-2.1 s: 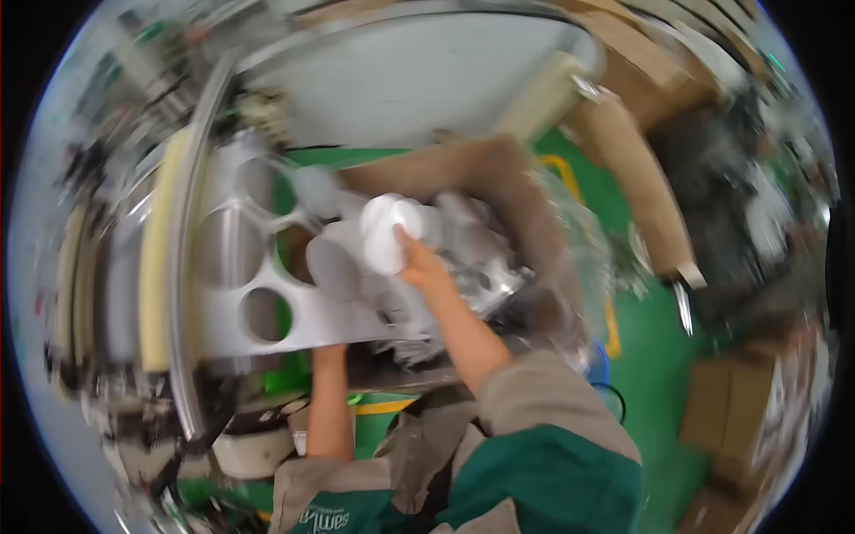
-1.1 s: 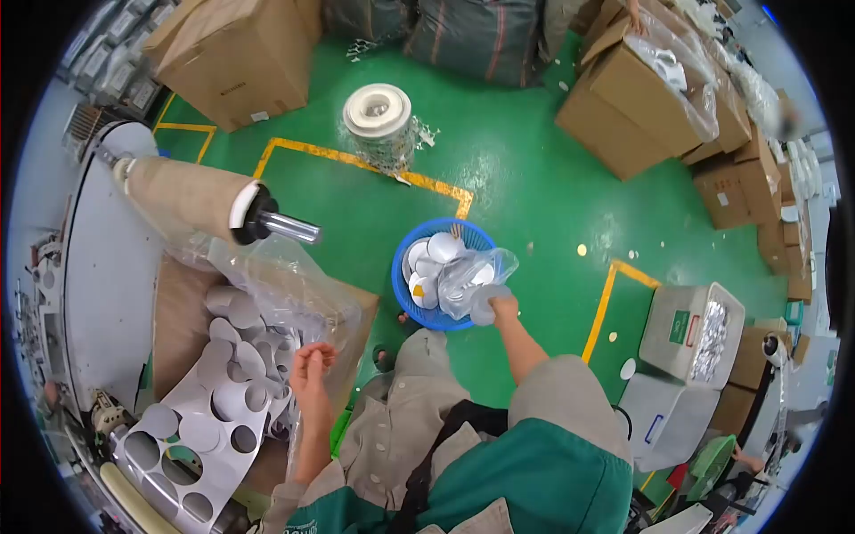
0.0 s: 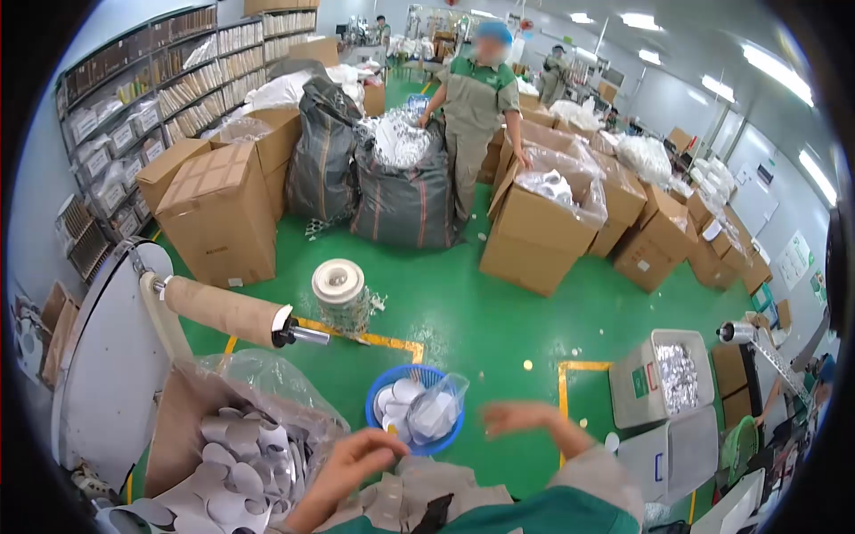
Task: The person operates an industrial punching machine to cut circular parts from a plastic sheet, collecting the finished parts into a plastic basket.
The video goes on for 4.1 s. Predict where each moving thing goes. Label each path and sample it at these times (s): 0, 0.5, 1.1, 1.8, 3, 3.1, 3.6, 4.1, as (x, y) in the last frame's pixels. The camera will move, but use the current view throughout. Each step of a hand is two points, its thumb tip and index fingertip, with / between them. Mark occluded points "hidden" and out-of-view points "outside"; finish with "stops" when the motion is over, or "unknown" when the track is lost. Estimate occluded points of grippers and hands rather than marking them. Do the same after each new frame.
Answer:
long punched silver sheet: (187, 507) (187, 507) (187, 507) outside outside outside outside outside
left hand: (391, 459)/(402, 446) (300, 496)/(301, 494) outside outside/(211, 533) outside outside/(219, 531) (207, 533)/(207, 527) outside/(212, 531)
right hand: (490, 433)/(478, 412) (368, 456)/(349, 446) (452, 338)/(451, 338) (392, 422)/(384, 419) (335, 454)/(339, 448) (385, 346)/(387, 335) (273, 492)/(268, 490) (195, 530)/(187, 522)

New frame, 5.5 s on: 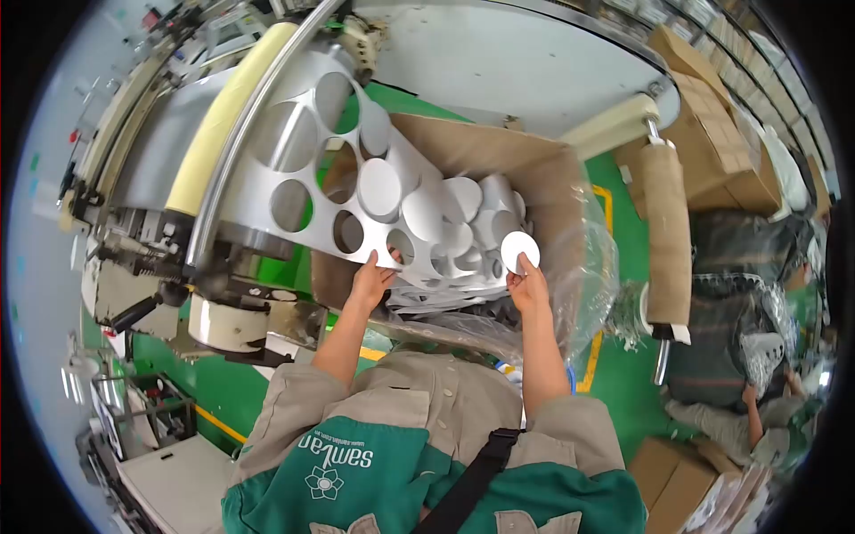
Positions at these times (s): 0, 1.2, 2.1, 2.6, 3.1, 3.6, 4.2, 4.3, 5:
single white disc: (520, 252) (604, 444) outside outside outside (708, 508) outside hidden hidden
long punched silver sheet: (334, 180) (366, 217) hidden hidden hidden hidden hidden hidden hidden
punched silver scrap piece: hidden hidden (701, 505) (701, 505) (701, 505) (701, 505) (715, 521) (716, 525) (730, 511)
clear plastic box liner: (699, 519) (699, 519) (699, 519) (699, 519) (699, 519) (711, 520) (729, 508) (737, 508) hidden
left hand: (376, 251)/(389, 249) (431, 272)/(428, 253) (543, 451)/(542, 449) (629, 440)/(626, 437) (724, 494)/(733, 488) (734, 483)/(733, 479) (741, 468)/(741, 467) (748, 467)/(747, 467) (724, 513)/(733, 501)
right hand: (522, 253)/(523, 252) (603, 451)/(604, 446) outside outside outside (713, 513)/(709, 514) unknown

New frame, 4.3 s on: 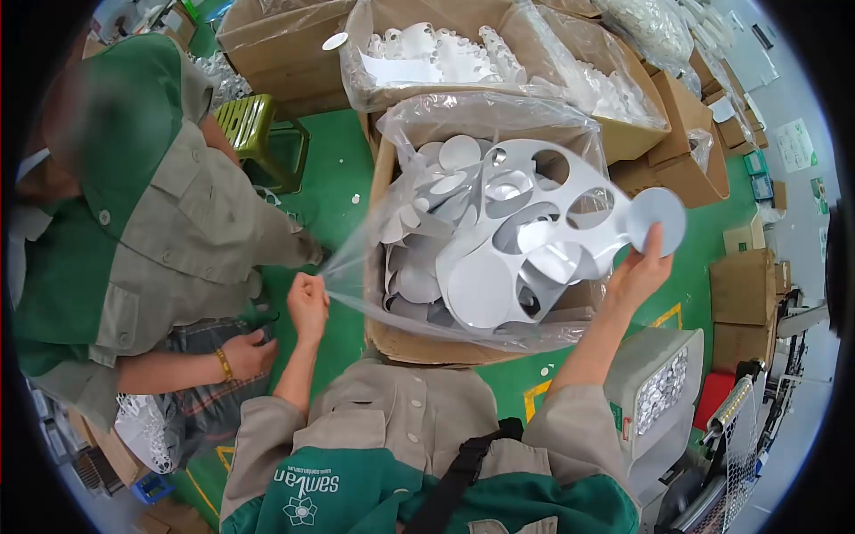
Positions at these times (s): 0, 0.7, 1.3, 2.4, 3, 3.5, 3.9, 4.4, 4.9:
single white disc: (656, 222) (477, 151) (535, 262) (515, 266) (518, 260) (521, 252) (525, 243) (407, 281) (431, 272)
punched silver scrap piece: (528, 234) (476, 237) (427, 194) (490, 246) stops
clear plastic box liner: (461, 234) (522, 230) (529, 238) (512, 253) stops
left hand: (321, 280)/(322, 291) (483, 271)/(440, 235) (378, 239)/(374, 233) (419, 334)/(413, 321) (433, 459)/(430, 459) (471, 498)/(472, 496) (485, 520)/(482, 517) (482, 509)/(480, 506) (442, 506)/(438, 502)
right hand: (660, 226)/(660, 218) (520, 155)/(509, 141) (563, 268)/(560, 260) (538, 278)/(544, 273) (519, 269)/(522, 263) (554, 279)/(558, 277) (547, 358)/(560, 338) (433, 406)/(430, 385) (450, 381)/(451, 359)

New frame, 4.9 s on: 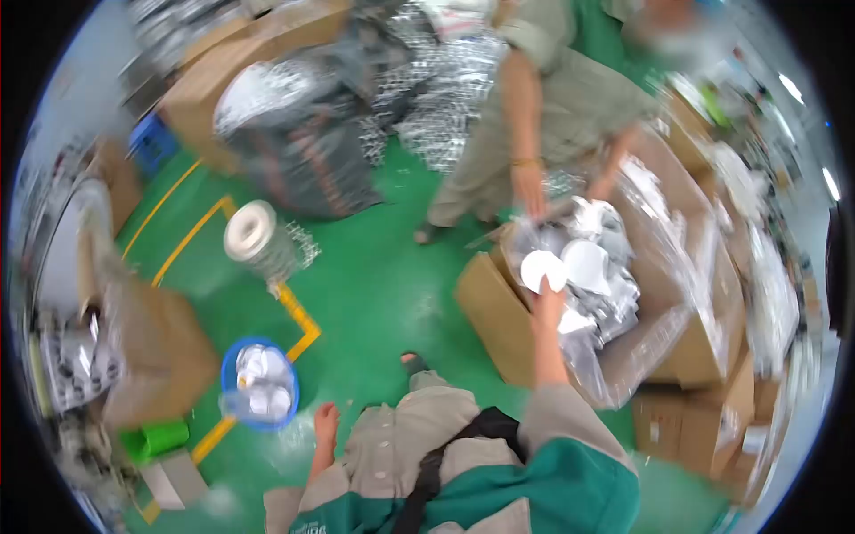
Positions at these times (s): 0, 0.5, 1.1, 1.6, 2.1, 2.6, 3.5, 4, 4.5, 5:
single white disc: (542, 271) (330, 359) (276, 338) (248, 332) (248, 332) (249, 329) hidden hidden hidden hidden
left hand: (334, 406)/(333, 402) (310, 506)/(310, 502) outside (184, 496)/(187, 496) (218, 424)/(223, 420) (230, 411)/(228, 413) (197, 458)/(204, 447) (104, 485)/(105, 476) unknown
right hand: (545, 276)/(551, 275) (278, 406)/(281, 398) (244, 412)/(242, 406) (217, 430)/(219, 425) (242, 338)/(244, 333) (252, 332)/(249, 318) (213, 437)/(216, 430) (141, 474)/(145, 470) (106, 412)/(107, 406) unknown

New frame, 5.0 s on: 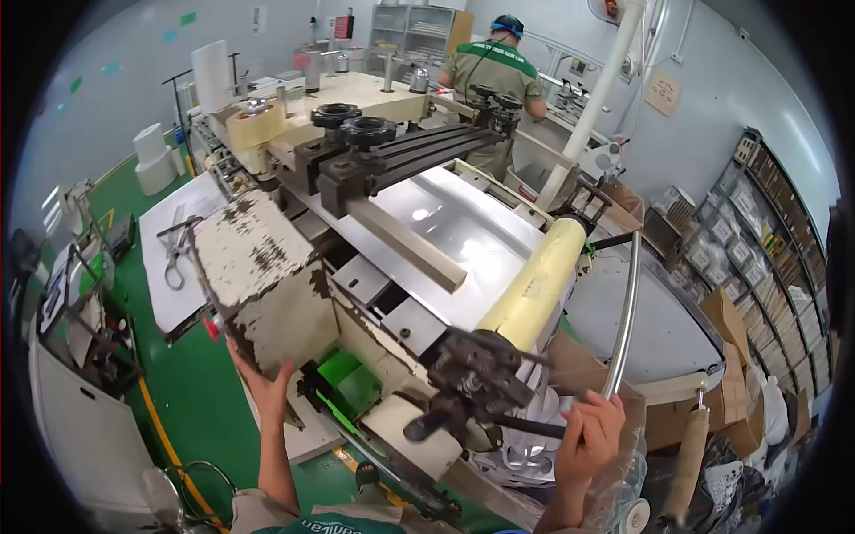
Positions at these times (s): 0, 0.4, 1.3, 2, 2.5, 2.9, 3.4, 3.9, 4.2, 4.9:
metal lever with yellow roller: (628, 318) (621, 311) (608, 300) (596, 310) (592, 330) (365, 265) (365, 265) hidden hidden hidden
dark hex key: (174, 227) (174, 227) (174, 227) (174, 227) (174, 227) (174, 227) (174, 227) (174, 227) (174, 227) (173, 205)
left hand: (286, 361)/(229, 341) (283, 353)/(229, 343) (284, 352)/(229, 345) (286, 350)/(238, 338) (244, 369)/(211, 344) (136, 314)/(132, 304) (63, 331)/(64, 337) (81, 286)/(83, 290) (137, 257)/(138, 252) (162, 218)/(166, 223)
right hand: (571, 412)/(573, 414) (576, 412)/(568, 422) (588, 408)/(568, 422) (596, 403)/(576, 420) (581, 430)/(589, 417) (241, 389)/(260, 362) (201, 382)/(211, 375) (242, 348)/(242, 343) (254, 352)/(251, 347) (257, 514)/(243, 510)

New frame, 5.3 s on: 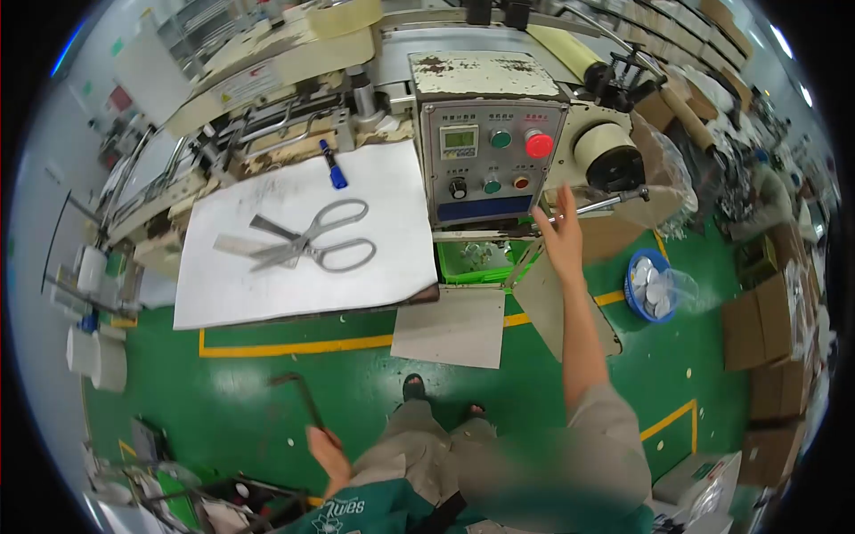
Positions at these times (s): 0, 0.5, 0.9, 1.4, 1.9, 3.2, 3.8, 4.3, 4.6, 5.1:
dark hex key: (307, 398) (365, 374) (404, 361) (464, 308) (460, 283) (456, 276) (463, 281) (464, 281) (463, 281) (447, 281)
left hand: (316, 429)/(327, 438) (351, 395)/(357, 408) (392, 381)/(394, 397) (449, 327)/(440, 334) (452, 290)/(441, 291) (447, 254)/(434, 240) (450, 220)/(443, 213) (454, 226)/(449, 218) (464, 232)/(468, 218) (406, 274)/(400, 260)
right hand: (538, 211)/(565, 186) (521, 185)/(537, 171) (523, 185)/(540, 171) (491, 281)/(474, 287) (494, 266)/(480, 267) stops

